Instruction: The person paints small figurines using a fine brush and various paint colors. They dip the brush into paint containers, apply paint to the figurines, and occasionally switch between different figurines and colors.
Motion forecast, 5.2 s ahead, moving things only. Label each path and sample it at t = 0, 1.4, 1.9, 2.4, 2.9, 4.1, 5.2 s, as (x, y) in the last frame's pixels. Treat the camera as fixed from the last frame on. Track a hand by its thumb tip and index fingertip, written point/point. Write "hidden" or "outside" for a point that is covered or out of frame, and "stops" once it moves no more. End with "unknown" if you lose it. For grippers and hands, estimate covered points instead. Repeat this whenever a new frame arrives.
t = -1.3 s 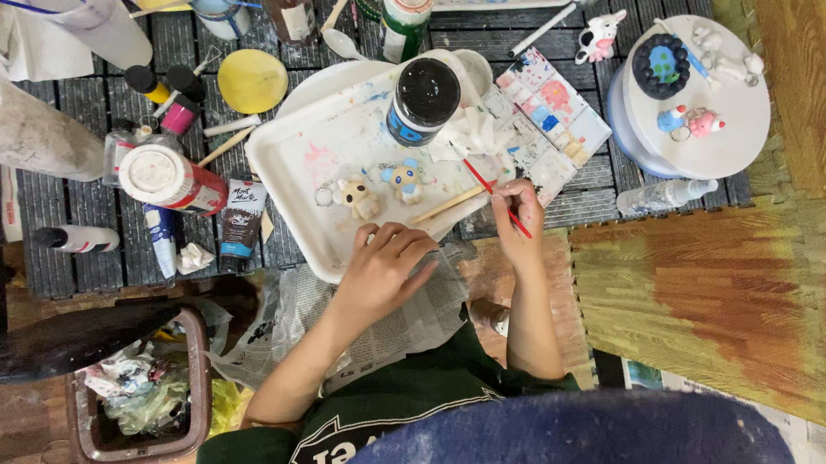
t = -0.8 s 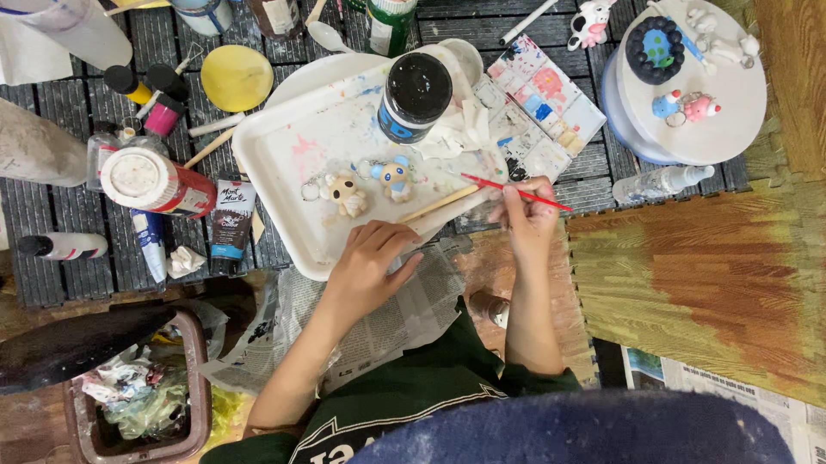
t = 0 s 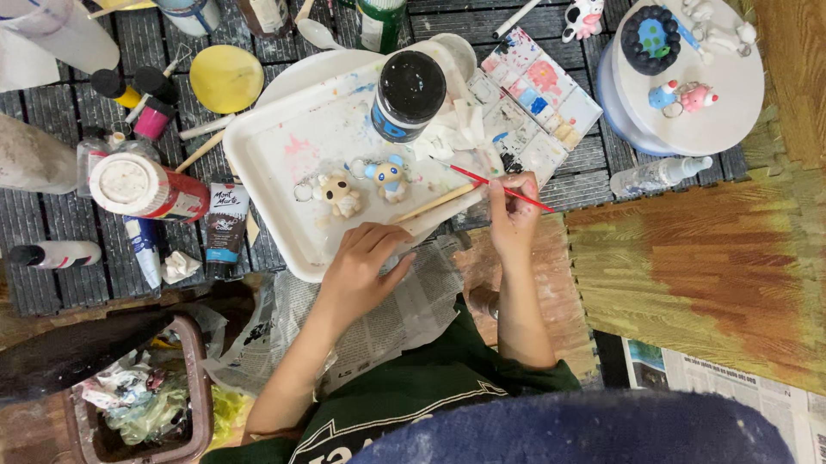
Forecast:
red fine paintbrush: (501, 188) (662, 186) (563, 182) (554, 176) (652, 178) (590, 184) (487, 182)
small clear spray bottle: (658, 175) (673, 167) (562, 160) (549, 160) (649, 159) (628, 165) (628, 165)
left hand: (409, 259)/(406, 240) (412, 255)/(412, 235) (414, 254)/(413, 234) (414, 255)/(413, 236) (413, 254)/(412, 234) (410, 253)/(410, 234) (413, 238)/(395, 202)
right hand: (495, 180)/(506, 186) (648, 157)/(668, 175) (553, 192)/(563, 174) (553, 197)/(557, 159) (623, 144)/(656, 160) (568, 169)/(568, 173) (434, 176)/(430, 172)

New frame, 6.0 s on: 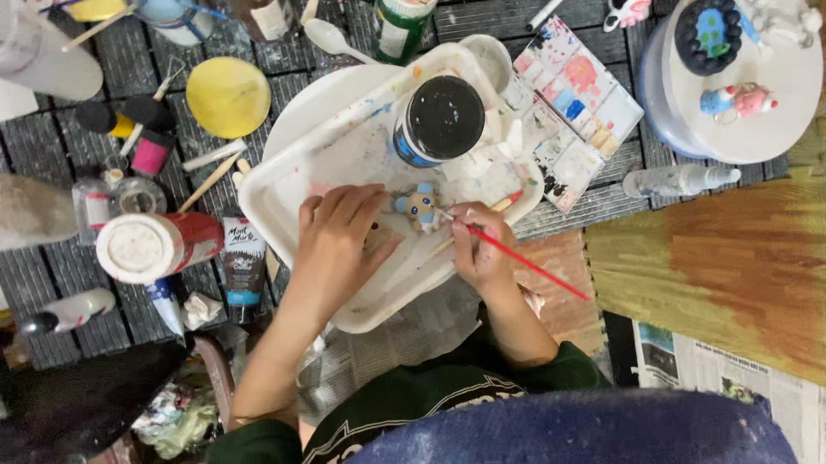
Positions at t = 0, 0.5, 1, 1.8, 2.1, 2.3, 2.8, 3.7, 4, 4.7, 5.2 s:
red fine paintbrush: (514, 255) (510, 231) (513, 229) (515, 225) stops
right hand: (458, 219)/(468, 217) (455, 206)/(461, 197) stops

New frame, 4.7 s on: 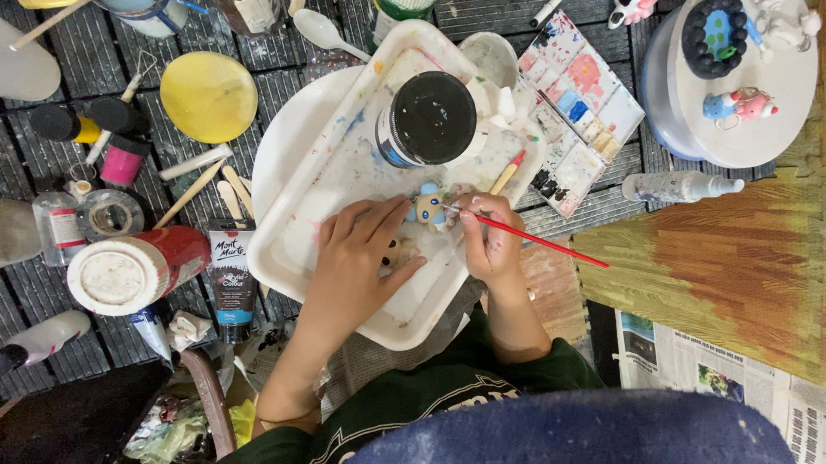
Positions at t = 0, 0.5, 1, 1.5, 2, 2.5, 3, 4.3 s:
red fine paintbrush: (525, 236) (525, 234) (527, 235) (527, 234) (527, 234) (528, 234) (528, 235) (546, 251)
right hand: (467, 210)/(471, 202) (467, 209)/(471, 202) (470, 210)/(475, 202) (468, 209)/(474, 200) (469, 210)/(474, 203) (469, 211)/(474, 203) (468, 209)/(473, 202) (490, 220)/(497, 215)

